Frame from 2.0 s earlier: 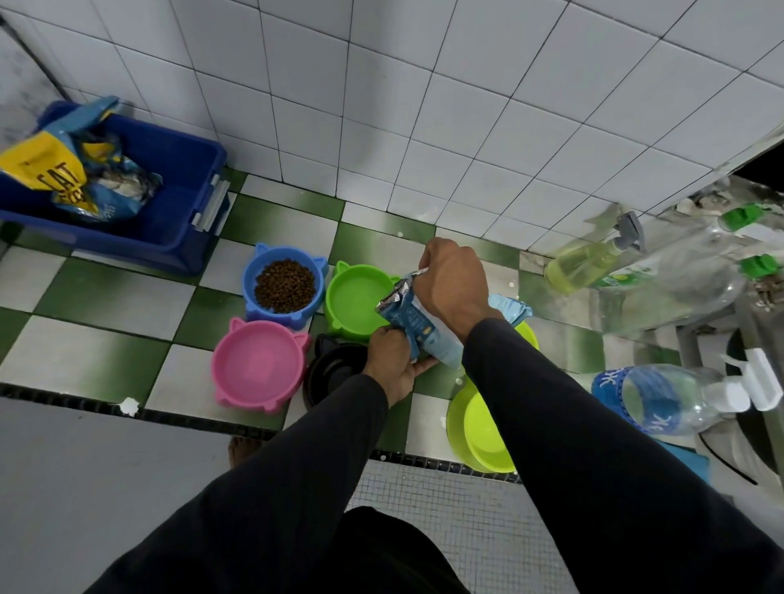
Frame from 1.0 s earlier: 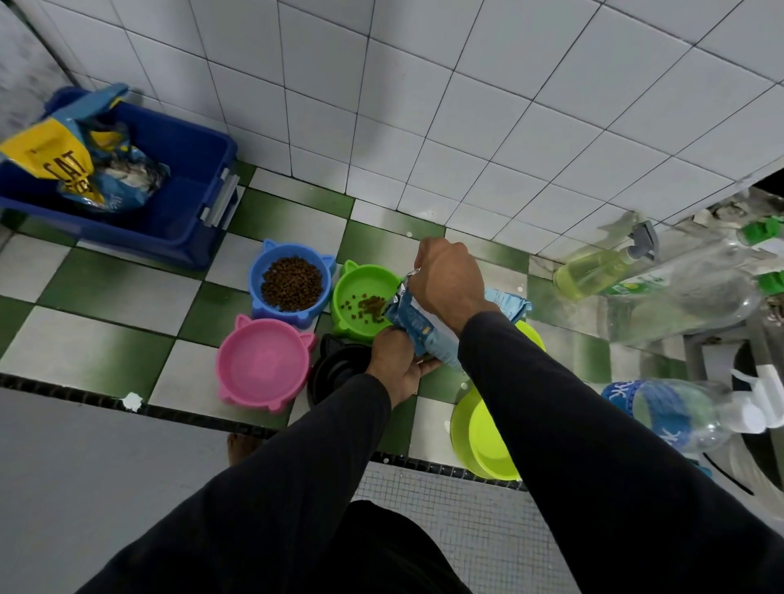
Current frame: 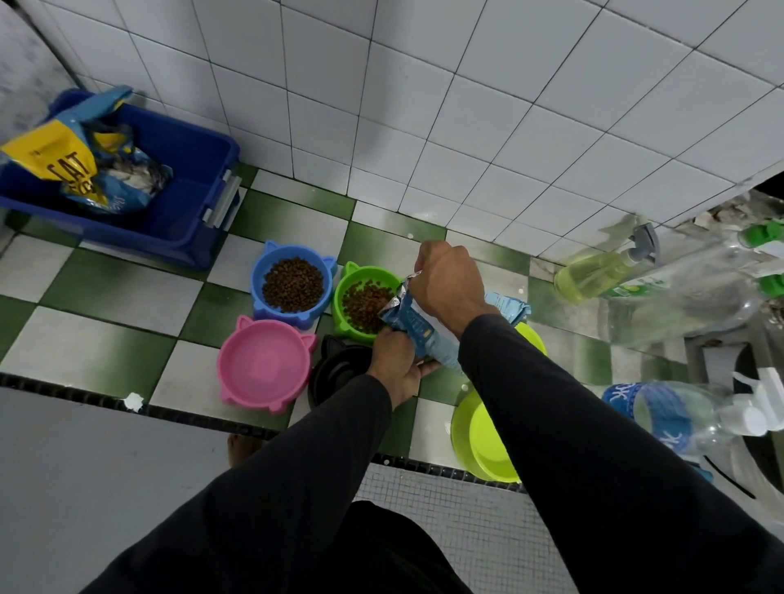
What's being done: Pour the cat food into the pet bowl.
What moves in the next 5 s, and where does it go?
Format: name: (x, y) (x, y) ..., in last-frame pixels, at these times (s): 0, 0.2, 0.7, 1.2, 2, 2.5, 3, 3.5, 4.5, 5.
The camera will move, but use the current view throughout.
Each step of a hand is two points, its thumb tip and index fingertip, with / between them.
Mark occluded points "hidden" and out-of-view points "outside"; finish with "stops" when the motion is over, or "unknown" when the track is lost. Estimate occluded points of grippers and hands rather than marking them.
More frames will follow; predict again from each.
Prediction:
light blue cat food bag: (431, 328) (431, 329) (432, 330) (451, 339) (434, 390) (427, 444) (418, 456) (411, 451) (408, 440) (407, 437)
left hand: (415, 325)/(417, 317) (414, 321)/(417, 314) (411, 325)/(420, 316) (424, 341)/(424, 312) (412, 392)/(419, 350) (416, 429)/(419, 397) (402, 453)/(406, 436) (395, 444)/(412, 439) (391, 436)/(411, 439) (389, 431)/(408, 431)
right hand: (418, 276)/(423, 267) (418, 275)/(424, 266) (423, 279)/(426, 272) (477, 304)/(471, 302) (486, 369)/(481, 367) (474, 420)/(465, 415) (440, 420)/(434, 417) (419, 406)/(417, 392) (399, 385)/(406, 369) (400, 380)/(404, 366)

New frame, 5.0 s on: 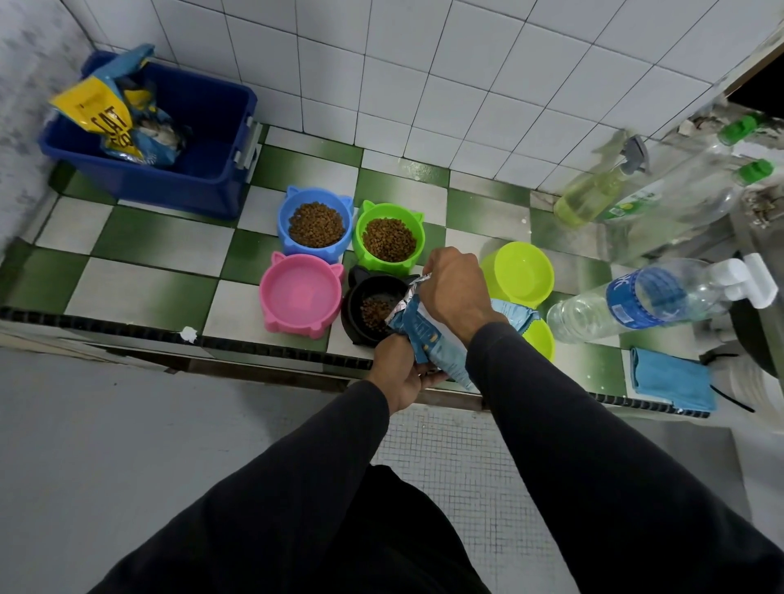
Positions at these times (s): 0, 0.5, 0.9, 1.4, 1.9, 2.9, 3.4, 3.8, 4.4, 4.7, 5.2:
light blue cat food bag: (439, 336) (438, 335) (437, 333) (437, 332) (439, 334) (417, 326) (375, 313) (356, 306) (345, 302) stops
left hand: (421, 335)/(438, 334) (421, 333)/(439, 330) (421, 332)/(437, 330) (422, 325)/(436, 327) (425, 323)/(433, 320) (387, 321)/(399, 301) (333, 306)/(341, 296) (330, 309)/(341, 294) (328, 297)/(345, 290) (328, 297)/(350, 293) (333, 299)/(352, 297)
right hand: (428, 283)/(430, 273) (426, 280)/(430, 270) (425, 281)/(427, 271) (430, 278)/(428, 270) (444, 289)/(438, 281) (453, 295)/(448, 290) (403, 272)/(399, 268) (372, 261)/(360, 256) (330, 257)/(320, 247) (322, 254)/(319, 243) (317, 253)/(319, 239)

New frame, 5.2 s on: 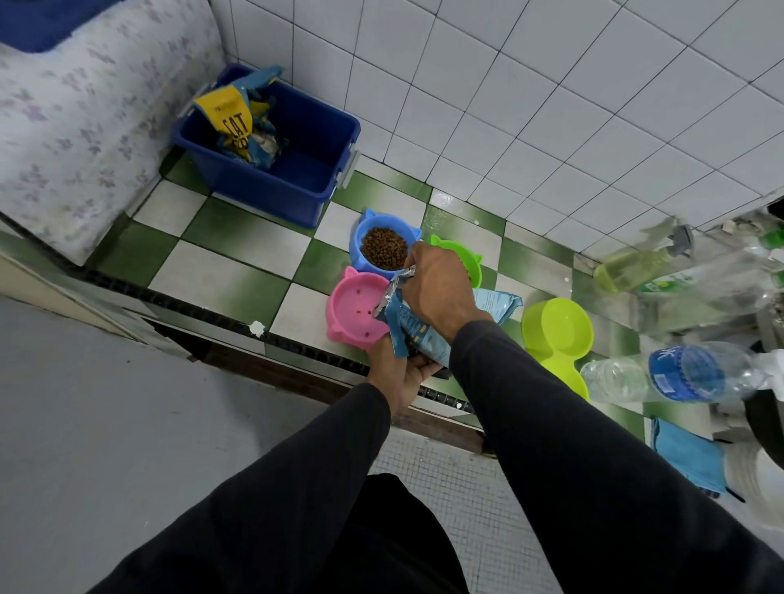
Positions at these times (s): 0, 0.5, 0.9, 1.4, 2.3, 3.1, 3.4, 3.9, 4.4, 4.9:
light blue cat food bag: (425, 327) (425, 329) (425, 329) (427, 328) (428, 326) (430, 328) (437, 328) (449, 326) (470, 307) (507, 276)
left hand: (407, 321)/(425, 322) (408, 323)/(428, 326) (406, 323)/(426, 328) (404, 322)/(424, 326) (405, 317)/(426, 321) (408, 319)/(427, 322) (411, 318)/(430, 322) (424, 312)/(428, 303) (448, 297)/(458, 281) (492, 265)/(495, 243)
right hand: (409, 277)/(412, 265) (406, 278)/(410, 267) (405, 280)/(411, 267) (406, 279)/(412, 269) (408, 275)/(414, 265) (417, 275)/(418, 268) (434, 276)/(432, 272) (475, 286)/(469, 278) (503, 298)/(510, 279) (529, 276)/(545, 259)

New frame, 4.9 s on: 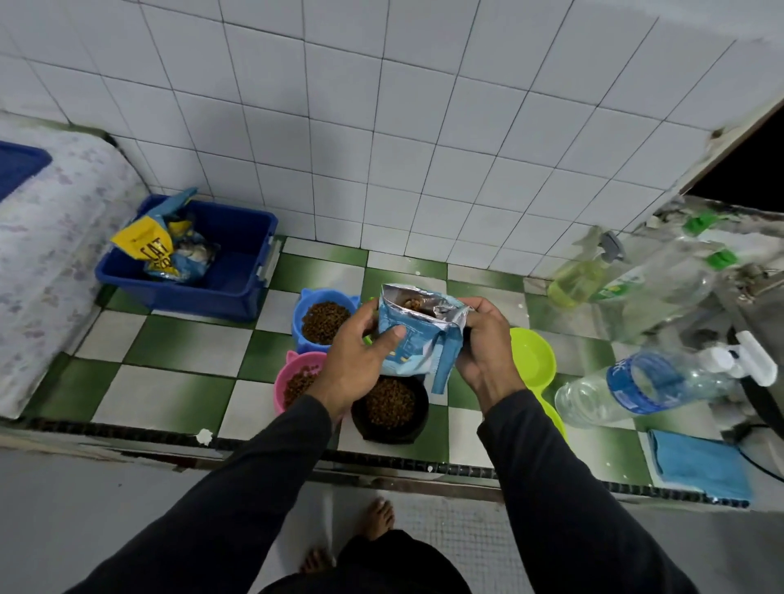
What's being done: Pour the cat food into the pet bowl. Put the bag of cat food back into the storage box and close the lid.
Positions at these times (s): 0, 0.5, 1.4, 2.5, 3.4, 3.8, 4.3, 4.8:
light blue cat food bag: (420, 333) (417, 300) (384, 295) (206, 214) (219, 250) (212, 241) stops
left hand: (398, 328)/(399, 304) (385, 262)/(382, 280) (338, 249)/(335, 256) (194, 167)/(194, 164) (198, 223)/(224, 210) (191, 222)/(206, 207) (86, 225)/(97, 220) outside
right hand: (446, 326)/(454, 307) (452, 295)/(459, 275) (424, 284)/(435, 278) (219, 227)/(216, 226) (227, 262)/(225, 259) (217, 254)/(247, 208) (166, 241)/(182, 200) (6, 240)/(30, 208)

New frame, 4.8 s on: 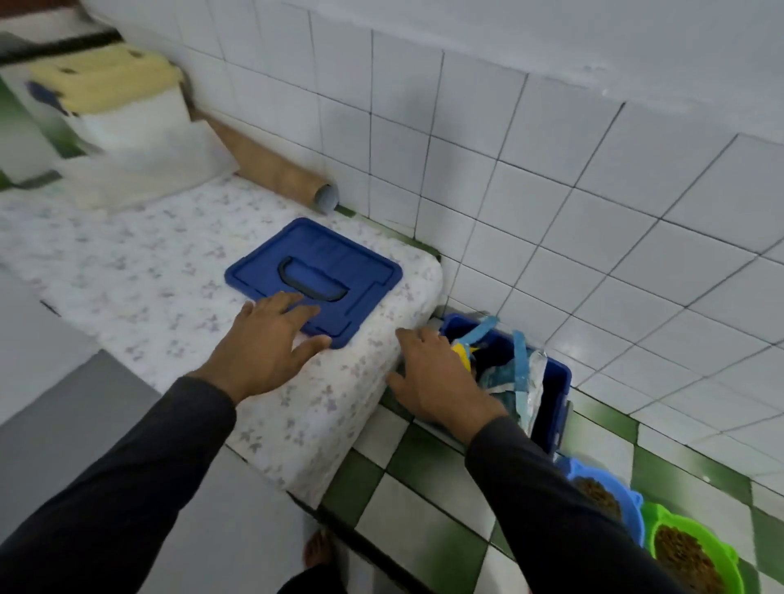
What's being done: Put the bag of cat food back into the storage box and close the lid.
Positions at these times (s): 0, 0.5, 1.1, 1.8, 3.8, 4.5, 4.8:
blue storage box lid: (314, 279) (325, 284) (328, 288) (422, 322) (481, 386) stops
left hand: (330, 336)/(313, 311) (268, 272)/(261, 246) (283, 257)/(277, 237) (375, 275)/(376, 262) (429, 346)/(437, 325) (426, 347)/(434, 341) (430, 355)/(438, 346)
right hand: (386, 370)/(400, 336) (322, 301)/(363, 272) (329, 281)/(366, 266) (481, 339)/(488, 310) (554, 413)/(567, 382) (551, 418)/(568, 393) (545, 422)/(561, 400)

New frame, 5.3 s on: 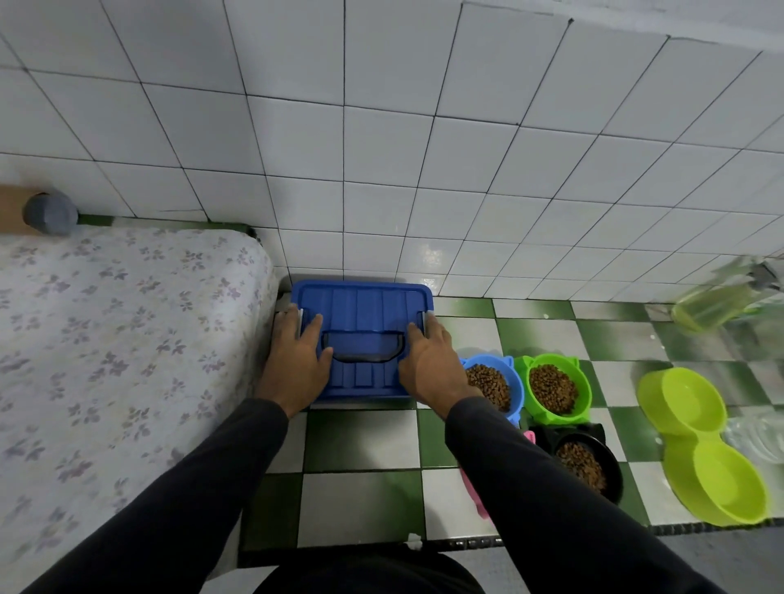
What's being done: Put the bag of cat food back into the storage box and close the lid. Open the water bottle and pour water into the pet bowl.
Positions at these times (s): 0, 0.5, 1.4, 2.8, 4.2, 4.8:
clear water bottle with blue label: (757, 435) (757, 435) (757, 435) outside outside outside
left hand: (329, 347)/(314, 314) (346, 378)/(341, 343) (706, 474)/(677, 411) outside outside outside
right hand: (404, 359)/(415, 320) (429, 392)/(446, 362) outside outside outside outside

